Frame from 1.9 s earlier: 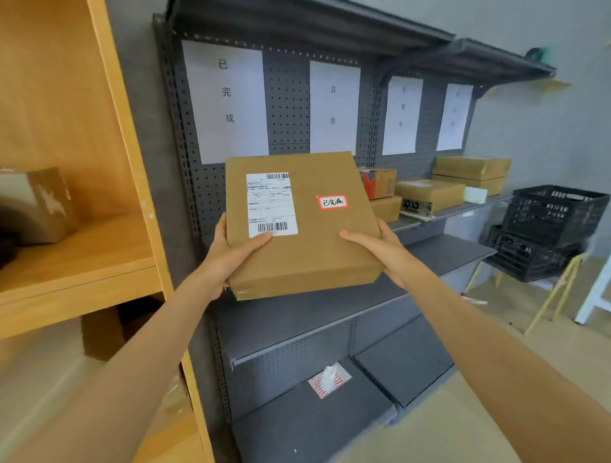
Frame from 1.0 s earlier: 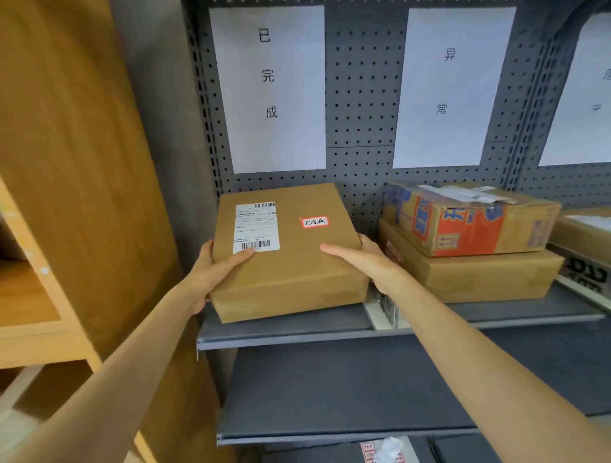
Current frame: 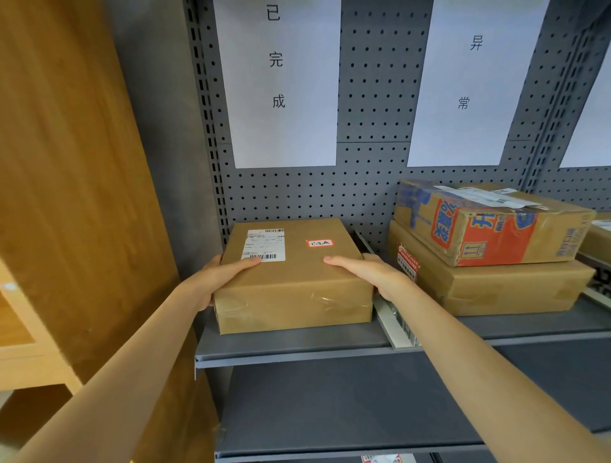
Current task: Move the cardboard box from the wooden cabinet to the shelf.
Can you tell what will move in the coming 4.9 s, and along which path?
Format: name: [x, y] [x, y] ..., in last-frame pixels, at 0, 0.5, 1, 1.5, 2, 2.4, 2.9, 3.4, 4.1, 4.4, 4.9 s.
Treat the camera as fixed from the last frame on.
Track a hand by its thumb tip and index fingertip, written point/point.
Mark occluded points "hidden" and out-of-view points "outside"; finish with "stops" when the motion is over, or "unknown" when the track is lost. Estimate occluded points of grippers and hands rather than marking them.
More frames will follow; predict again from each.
left hand: [261, 258]/[236, 259] [261, 256]/[229, 254] [249, 243]/[225, 213] [175, 272]/[155, 230] outside unknown
right hand: [321, 256]/[341, 259] [323, 257]/[340, 259] [332, 238]/[350, 198] [290, 268]/[315, 213] [45, 442]/[112, 324] outside unknown

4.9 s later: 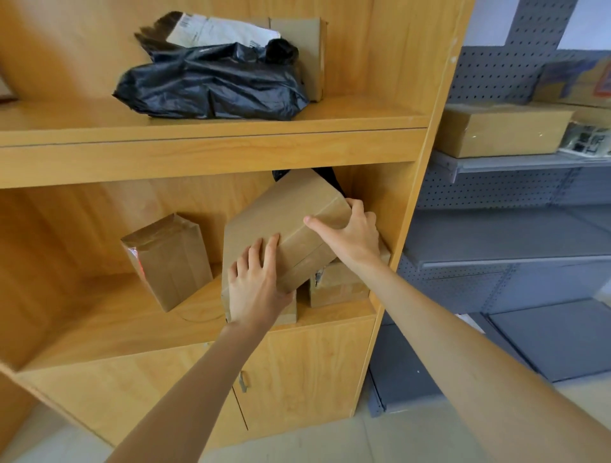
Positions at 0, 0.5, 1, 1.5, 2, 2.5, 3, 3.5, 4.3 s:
flat cardboard box with white handwritten sticker: [284, 239] [284, 265] [303, 406] hidden hidden hidden hidden hidden outside
left hand: [290, 299]/[271, 241] [287, 369]/[262, 276] outside/[236, 422] unknown
right hand: [306, 217]/[343, 201] [314, 241]/[370, 217] unknown

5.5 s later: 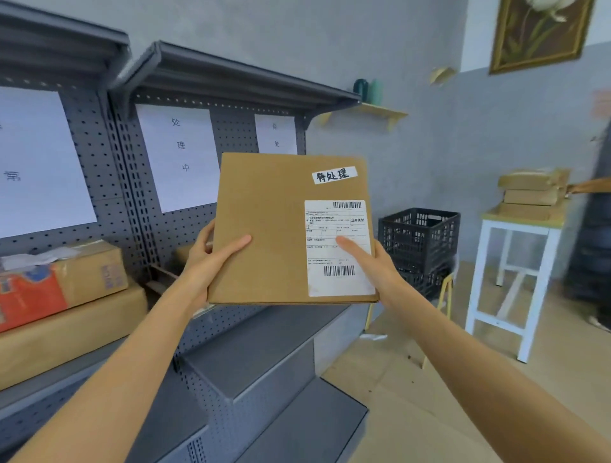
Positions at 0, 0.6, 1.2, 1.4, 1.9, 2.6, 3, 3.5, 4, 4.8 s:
flat cardboard box with white handwritten sticker: [293, 228] [331, 188] [316, 166] [315, 164] [317, 169] [322, 183] [319, 185] [319, 185] [320, 186] hidden
left hand: [249, 233]/[221, 219] [311, 192]/[283, 188] [298, 164]/[286, 163] [292, 164]/[291, 167] [299, 163]/[297, 173] [301, 175]/[299, 183] [299, 177]/[297, 183] [299, 173]/[286, 181] [304, 169]/[293, 158] [164, 227]/[125, 207]
right hand: [337, 239]/[350, 236] [355, 184]/[351, 187] [330, 158]/[327, 164] [324, 156]/[323, 165] [322, 161]/[321, 171] [325, 172]/[330, 178] [324, 174]/[325, 180] [324, 170]/[325, 174] [324, 165]/[322, 151] [209, 206]/[196, 177]

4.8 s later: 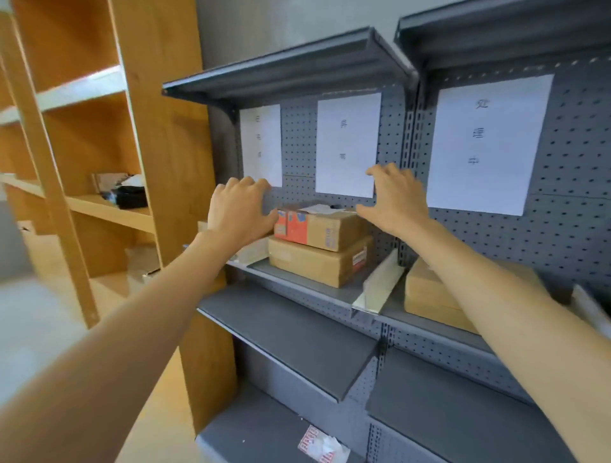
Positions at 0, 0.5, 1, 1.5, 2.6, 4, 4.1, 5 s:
cardboard box with red MAKEUP print: hidden [148, 283] [148, 283] [148, 283] [148, 283] [147, 282] [147, 283] [81, 260]
left hand: [278, 206]/[267, 184] [113, 219]/[103, 201] [46, 201]/[39, 187] [20, 200]/[22, 188] [74, 207]/[80, 198] [146, 272]/[152, 275] [146, 272]/[152, 275] [79, 251]/[88, 254]
right hand: [356, 204]/[367, 172] [170, 213]/[181, 187] [106, 202]/[114, 182] [69, 209]/[80, 191] [94, 216]/[104, 204] [147, 275]/[164, 281] [147, 275]/[164, 282] [82, 253]/[102, 260]

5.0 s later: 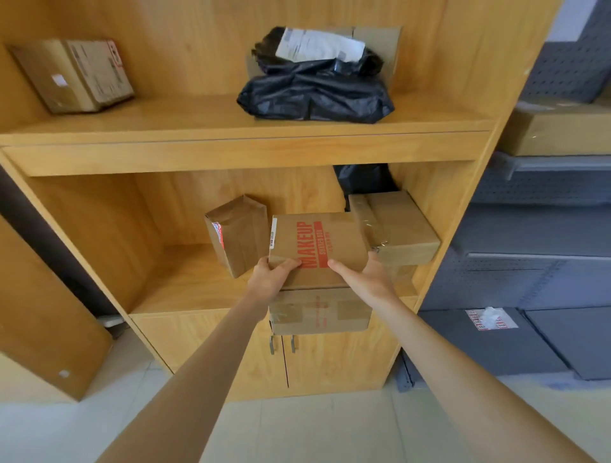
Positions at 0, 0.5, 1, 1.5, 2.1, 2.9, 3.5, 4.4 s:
cardboard box with red MAKEUP print: [319, 272] [302, 255] [329, 207] [342, 176] [385, 173] [412, 149] [453, 151] outside
left hand: [300, 256]/[281, 258] [228, 226]/[247, 227] [277, 167]/[266, 208] [294, 134]/[263, 166] [324, 135]/[290, 159] [364, 97]/[295, 96] [397, 132]/[332, 124] [591, 41]/[518, 30]
right hand: [330, 256]/[359, 251] [329, 246]/[367, 238] [380, 189]/[413, 172] [403, 165]/[412, 162] [444, 70]/[409, 107] [513, 127]/[465, 127] [587, 102]/[545, 103] outside

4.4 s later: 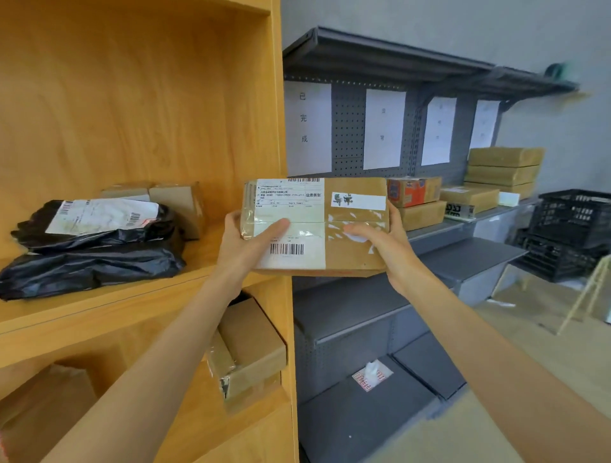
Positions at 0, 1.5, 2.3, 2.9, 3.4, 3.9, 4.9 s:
cardboard box with red MAKEUP print: [315, 226] [389, 174] [381, 153] [399, 131] [407, 133] [402, 152] [397, 157]
left hand: [286, 221]/[251, 207] [390, 163]/[356, 158] [381, 144]/[355, 139] [402, 123]/[380, 120] [404, 119]/[390, 121] [400, 131]/[391, 135] [391, 124]/[376, 125]
right hand: [342, 227]/[369, 198] [420, 167]/[411, 160] [406, 146]/[399, 140] [416, 125]/[408, 120] [423, 117]/[414, 119] [415, 132]/[412, 134] [416, 123]/[413, 123]

